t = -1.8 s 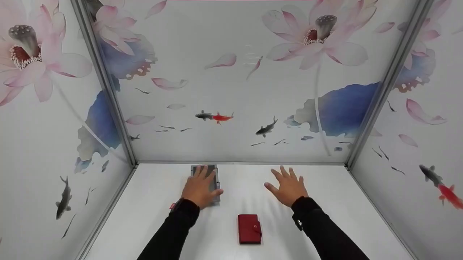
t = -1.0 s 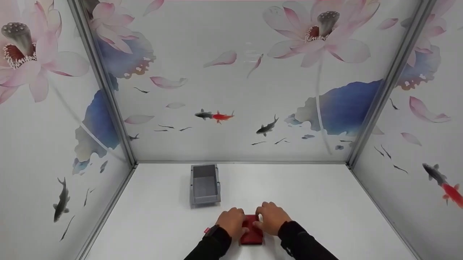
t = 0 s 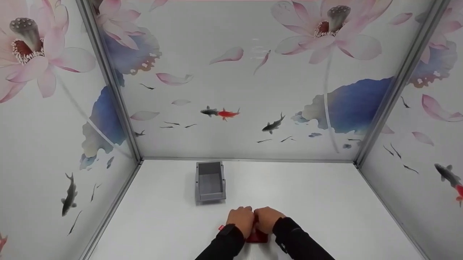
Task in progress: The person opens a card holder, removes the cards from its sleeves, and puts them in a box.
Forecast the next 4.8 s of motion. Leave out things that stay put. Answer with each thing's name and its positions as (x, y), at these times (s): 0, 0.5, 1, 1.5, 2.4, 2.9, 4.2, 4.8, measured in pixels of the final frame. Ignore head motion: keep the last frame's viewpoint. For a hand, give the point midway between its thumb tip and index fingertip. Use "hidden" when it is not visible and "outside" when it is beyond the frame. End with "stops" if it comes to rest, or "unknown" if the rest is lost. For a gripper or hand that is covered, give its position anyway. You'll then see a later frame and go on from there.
left hand: (254, 221) (255, 221) (254, 224) (254, 225) (255, 224) (262, 230) (253, 227) (252, 231)
right hand: (260, 224) (264, 223) (267, 226) (266, 225) (278, 230) stops

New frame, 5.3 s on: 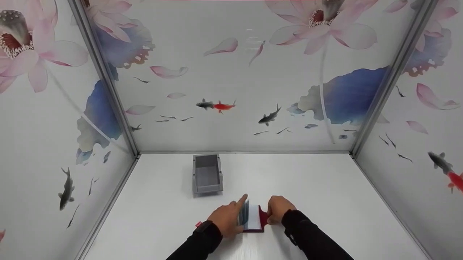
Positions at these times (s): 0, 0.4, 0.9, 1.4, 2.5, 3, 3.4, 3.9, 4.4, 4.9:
red card holder: (249, 220) (245, 219) (244, 219) (243, 219) (240, 220) stops
left hand: (250, 212) (240, 220) (233, 221) stops
right hand: (273, 219) (273, 219) (273, 220) (272, 221) (243, 216) (243, 220) (243, 222) (243, 223) (245, 222) (248, 218)

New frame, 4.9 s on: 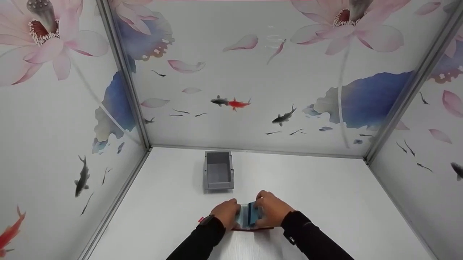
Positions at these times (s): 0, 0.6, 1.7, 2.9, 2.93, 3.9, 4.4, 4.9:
teal card with black stripe: (255, 213) (249, 199) (229, 173) (221, 175) stops
right hand: (259, 217) (255, 202) (235, 176) (226, 175) (226, 175) (226, 174) (225, 173) (239, 195)

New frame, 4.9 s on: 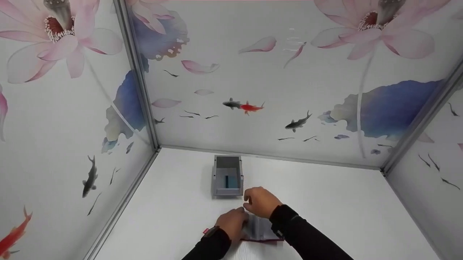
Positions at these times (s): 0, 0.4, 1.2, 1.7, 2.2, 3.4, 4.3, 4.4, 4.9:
right hand: (249, 204) (258, 219) (251, 221) (257, 218) (269, 217) (261, 221) stops

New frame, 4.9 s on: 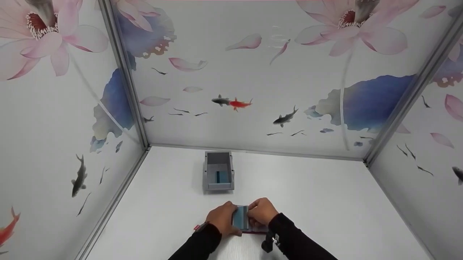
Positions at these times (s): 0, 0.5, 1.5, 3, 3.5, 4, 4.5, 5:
teal card with black stripe: (241, 217) (247, 216) (246, 193) (213, 170) (213, 172) (210, 174) (244, 182) (244, 182)
right hand: (251, 213) (255, 210) (252, 187) (224, 173) (223, 176) (224, 177) (232, 165) (235, 172)

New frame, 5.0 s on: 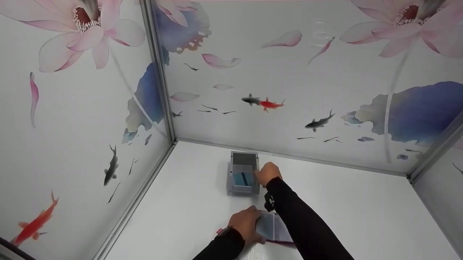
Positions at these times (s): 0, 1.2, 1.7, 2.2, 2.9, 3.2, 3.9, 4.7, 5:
gray plastic bin: (244, 173) (265, 179) (276, 182) stops
right hand: (261, 176) (282, 182) (295, 186) (295, 187) (268, 227) (267, 225) (279, 216) (285, 221) (278, 221)

